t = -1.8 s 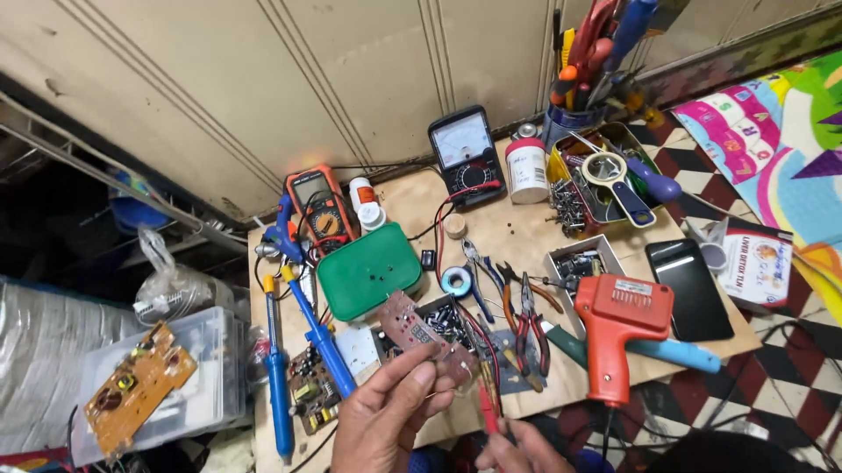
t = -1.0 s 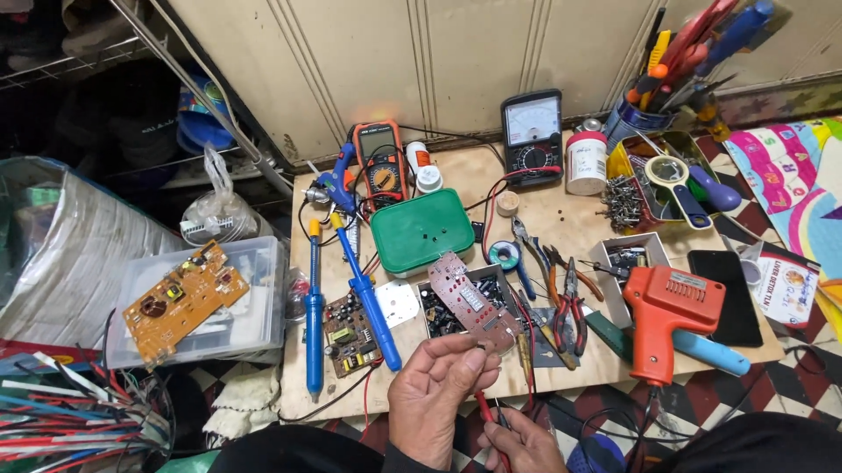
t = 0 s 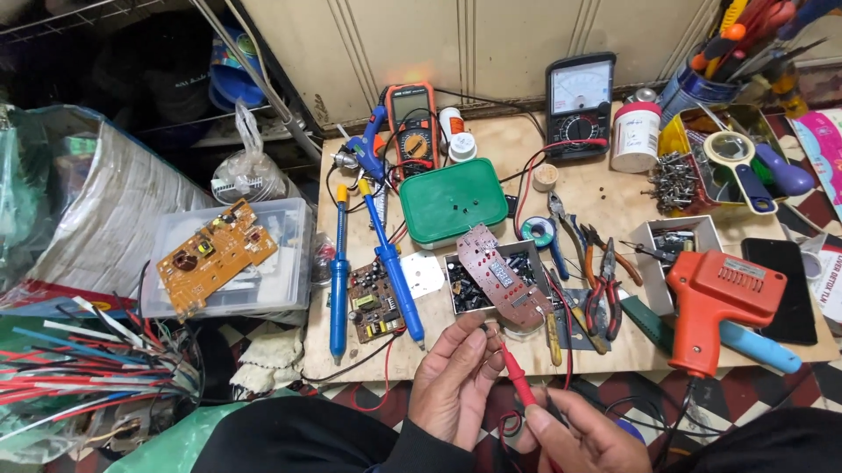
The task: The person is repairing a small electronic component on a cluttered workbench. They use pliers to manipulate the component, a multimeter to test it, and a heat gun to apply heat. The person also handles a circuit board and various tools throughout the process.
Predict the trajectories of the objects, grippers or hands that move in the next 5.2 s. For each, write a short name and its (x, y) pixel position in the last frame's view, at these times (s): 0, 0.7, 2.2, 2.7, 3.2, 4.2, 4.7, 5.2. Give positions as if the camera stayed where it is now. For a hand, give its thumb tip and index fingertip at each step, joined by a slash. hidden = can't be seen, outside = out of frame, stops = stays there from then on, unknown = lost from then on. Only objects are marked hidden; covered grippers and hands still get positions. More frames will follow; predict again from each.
small black electronic component: (484, 326) (481, 326) (474, 331) (465, 339) (473, 344) (480, 348) (484, 348) (490, 353)
red multimeter probe: (520, 381) (506, 377) (488, 379) (470, 377) (452, 375) (456, 378) (459, 381) (469, 374)
black multimeter probe: hidden (542, 409) (516, 409) hidden hidden hidden hidden hidden
left hand: (475, 342)/(480, 318) (473, 343)/(482, 319) (471, 354)/(471, 335) (460, 356)/(462, 342) (466, 363)/(467, 347) (472, 368)/(473, 352) (475, 368)/(473, 354) (480, 366)/(481, 358)
right hand: (539, 423)/(529, 398) (525, 423)/(516, 397) (499, 413)/(490, 393) (507, 360)/(496, 338) (492, 362)/(483, 348) (494, 363)/(486, 350) (494, 363)/(488, 350) (500, 365)/(493, 356)

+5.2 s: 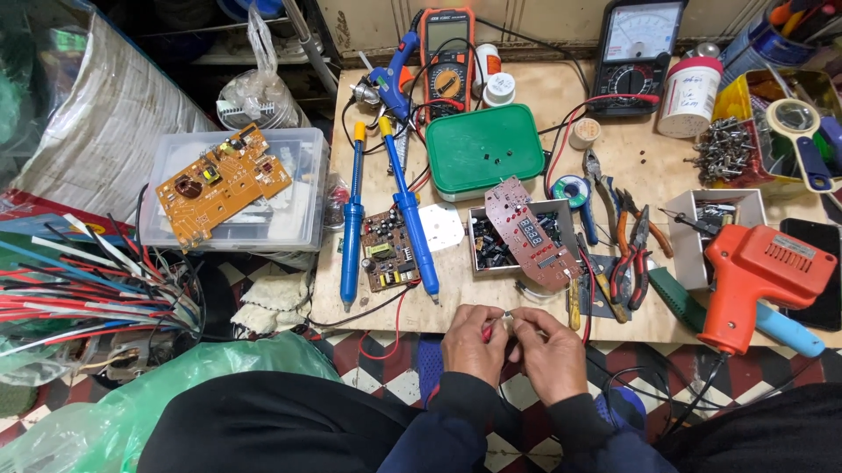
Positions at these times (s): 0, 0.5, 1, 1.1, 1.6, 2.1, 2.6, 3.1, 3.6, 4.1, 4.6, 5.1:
small black electronic component: (508, 315) hidden hidden hidden hidden (532, 290) (540, 283) (542, 288) (563, 289) (586, 291) (736, 280) hidden
red multimeter probe: (485, 334) (492, 327) (487, 328) (487, 328) (482, 329) hidden hidden hidden hidden (469, 294) stops
black multimeter probe: hidden hidden hidden hidden hidden (549, 338) (551, 347) (557, 355) (556, 383) hidden hidden hidden
left hand: (498, 327)/(499, 319) (500, 325)/(500, 320) (498, 328)/(501, 324) (498, 329)/(501, 325) (490, 324)/(491, 306) (522, 316)/(519, 285) (534, 315)/(532, 286) (544, 318)/(530, 279) (514, 288)/(513, 266) (579, 311)/(569, 262) (735, 297)/(754, 221) (753, 300)/(802, 240)
right hand: (518, 328)/(511, 318) (520, 327)/(517, 319) (519, 327)/(512, 323) (519, 328)/(513, 321) (519, 321)/(512, 317) (554, 319)/(530, 291) (558, 309)/(537, 285) (563, 317)/(544, 298) (553, 342)/(526, 321) (541, 358)/(530, 342) (736, 302)/(712, 288) (723, 310)/(704, 298)

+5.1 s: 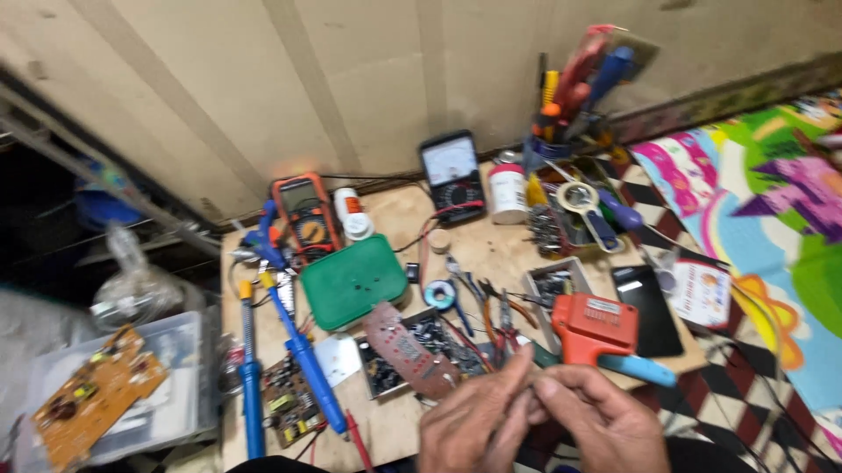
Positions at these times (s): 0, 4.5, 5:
left hand: (525, 404)/(525, 355) (411, 362)/(403, 344) (410, 363)/(405, 345)

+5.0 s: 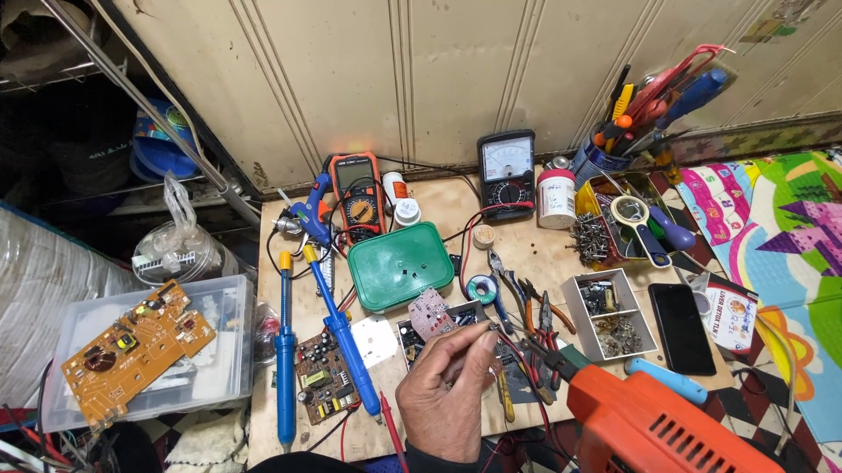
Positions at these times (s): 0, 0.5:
small black electronic component: (495, 327) (529, 373)
left hand: (492, 347)/(485, 329) (524, 394)/(521, 378)

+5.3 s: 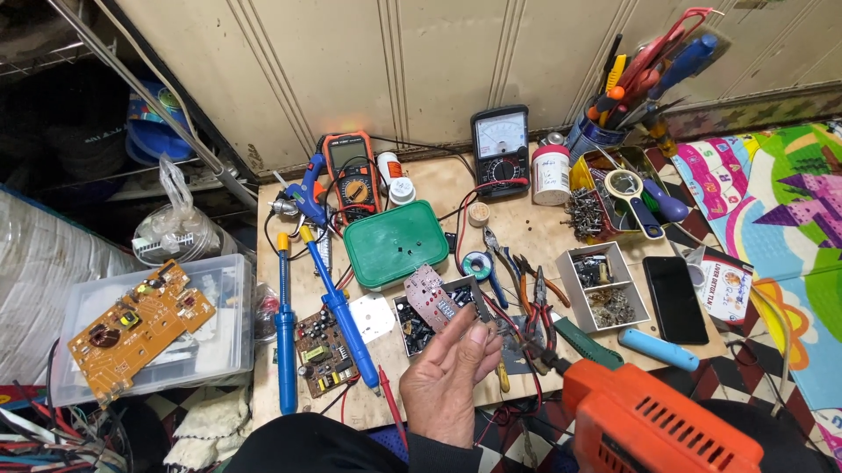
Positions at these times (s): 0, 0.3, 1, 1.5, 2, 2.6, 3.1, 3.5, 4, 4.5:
small black electronic component: (482, 322) (474, 317) (317, 300) (312, 295) (335, 298) (331, 291) (457, 323) (475, 336) stops
orange soldering gun: hidden (676, 343) (645, 309) (625, 305) stops
red and black needle-nose pliers: (539, 310) (539, 310) (539, 310) (539, 310) (542, 292) (531, 340) (529, 361) (527, 382) (524, 414) (524, 412)
left hand: (482, 338)/(469, 315) (465, 337)/(465, 316) (307, 321)/(309, 285) (293, 306)/(303, 271) (314, 315)/(326, 281) (307, 298)/(328, 280) (438, 327)/(456, 300) (458, 340)/(477, 310) (464, 349)/(479, 312) (466, 347)/(480, 312)

